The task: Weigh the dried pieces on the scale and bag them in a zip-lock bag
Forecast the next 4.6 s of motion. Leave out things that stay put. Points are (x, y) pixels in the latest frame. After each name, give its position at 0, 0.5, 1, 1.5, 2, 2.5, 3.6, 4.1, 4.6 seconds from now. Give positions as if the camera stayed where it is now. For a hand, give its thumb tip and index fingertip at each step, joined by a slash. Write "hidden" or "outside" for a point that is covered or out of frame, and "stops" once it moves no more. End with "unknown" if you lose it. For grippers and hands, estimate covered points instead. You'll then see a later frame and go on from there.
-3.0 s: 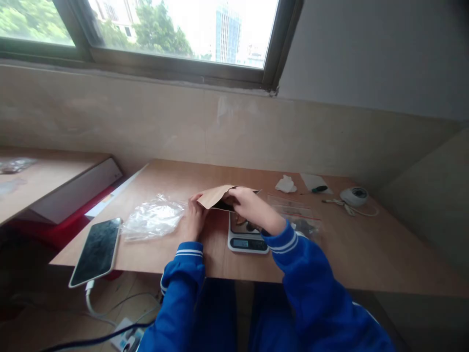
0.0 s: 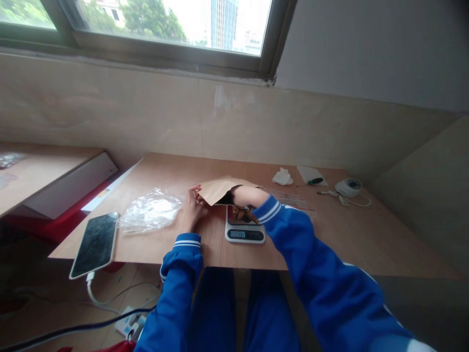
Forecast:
brown paper pouch with red label: (223, 191) (223, 191) (216, 186) (208, 172) (211, 171) (210, 171) (212, 171) stops
left hand: (204, 201)/(200, 189) (202, 201)/(200, 189) (201, 198)/(198, 188) (201, 192)/(190, 186) stops

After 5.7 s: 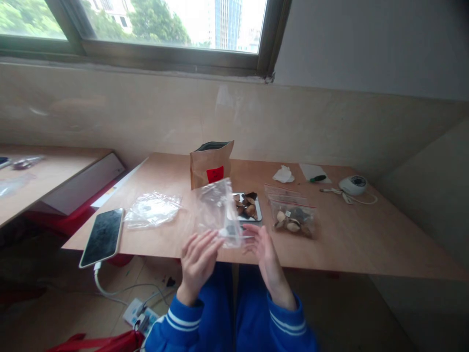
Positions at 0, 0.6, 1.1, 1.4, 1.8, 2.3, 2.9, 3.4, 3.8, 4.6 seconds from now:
clear zip-lock bag: (217, 212) (223, 241) (209, 214) (210, 201) (215, 205) (220, 208) (220, 210) (232, 214) (233, 216) (224, 210)
pile of brown dried pieces: (246, 207) (246, 207) (246, 207) (246, 207) (241, 205) (244, 207) (251, 206) (232, 196) (230, 198) (225, 211)
left hand: (211, 244)/(220, 237) (219, 249)/(215, 231) (194, 218)/(192, 211) (206, 199)/(203, 200) (204, 199)/(201, 202) (208, 204)/(205, 206) (207, 204)/(204, 205) (221, 209)/(221, 204) (221, 208)/(220, 201) (207, 207)/(203, 204)
right hand: (264, 226)/(246, 228) (221, 239)/(224, 244) (252, 212)/(247, 216) (250, 205)/(248, 201) (238, 214)/(234, 203) (238, 213)/(236, 209) (248, 205)/(244, 203) (239, 190)/(236, 189) (225, 191)/(225, 197) (237, 199)/(235, 197)

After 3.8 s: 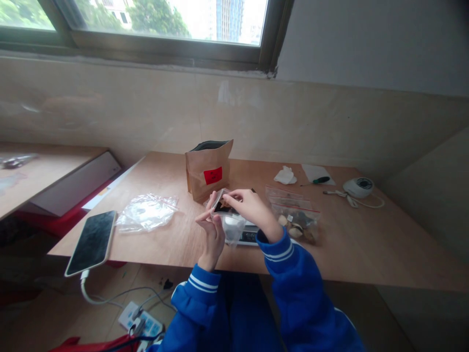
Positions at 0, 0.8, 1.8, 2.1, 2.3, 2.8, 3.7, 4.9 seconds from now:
clear zip-lock bag: (230, 223) (221, 216) (222, 217) (221, 216) (214, 215) (224, 223) (235, 242) (246, 247)
pile of brown dried pieces: (227, 202) (222, 216) (221, 218) (220, 218) (213, 216) (218, 229) (234, 282) (250, 288)
dark brown dried piece: hidden (252, 192) (243, 200) (240, 207) (238, 212) hidden hidden hidden
left hand: (217, 214)/(217, 206) (202, 213)/(198, 208) (204, 215)/(202, 210) (202, 215)/(196, 211) (193, 214)/(191, 214) (205, 223)/(202, 221) (202, 222)/(211, 224) (212, 227)/(214, 229)
right hand: (222, 195)/(222, 201) (236, 202)/(233, 200) (254, 186)/(248, 180) (243, 202)/(238, 198) (236, 215)/(234, 209) (242, 210)/(242, 194) (268, 235)/(253, 222) (289, 237)/(281, 233)

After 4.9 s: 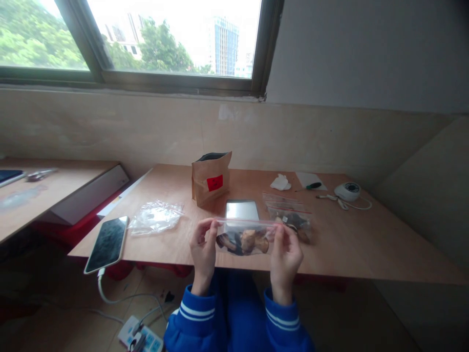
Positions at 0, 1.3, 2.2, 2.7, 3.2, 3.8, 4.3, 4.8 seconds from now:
left hand: (216, 222)/(217, 224) (223, 218)/(223, 224) (230, 223)/(228, 224) (226, 222)/(229, 225) (231, 220)/(231, 221) (231, 218)/(231, 219) (237, 221)/(236, 220) (236, 218)/(234, 216)
right hand: (279, 228)/(274, 227) (272, 223)/(269, 224) (267, 227)/(263, 225) (267, 226)/(265, 225) (265, 221)/(261, 219) (263, 220)/(262, 220) (261, 218)/(257, 217) (260, 218)/(259, 219)

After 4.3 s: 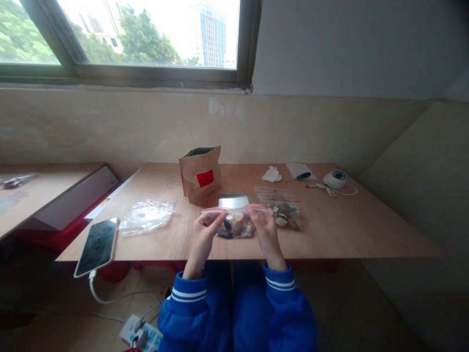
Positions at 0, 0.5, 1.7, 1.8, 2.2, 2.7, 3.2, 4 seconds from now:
clear zip-lock bag: (235, 223) (235, 222) (236, 224) (235, 224) (235, 224) (234, 224) (231, 225) (253, 230)
pile of brown dried pieces: (236, 227) (236, 225) (236, 227) (236, 228) (236, 227) (234, 228) (231, 229) (253, 236)
left hand: (226, 213)/(226, 212) (225, 211)/(224, 209) (230, 215)/(231, 214) (230, 216)/(231, 215) (233, 216)/(232, 218) (231, 214)/(230, 215) (231, 218)/(231, 218) (237, 211)/(248, 223)
right hand: (250, 209)/(246, 208) (249, 209)/(248, 210) (248, 214)/(244, 205) (245, 215)/(241, 211) (243, 214)/(242, 216) (237, 213)/(235, 213) (234, 215)/(232, 216) (268, 213)/(261, 220)

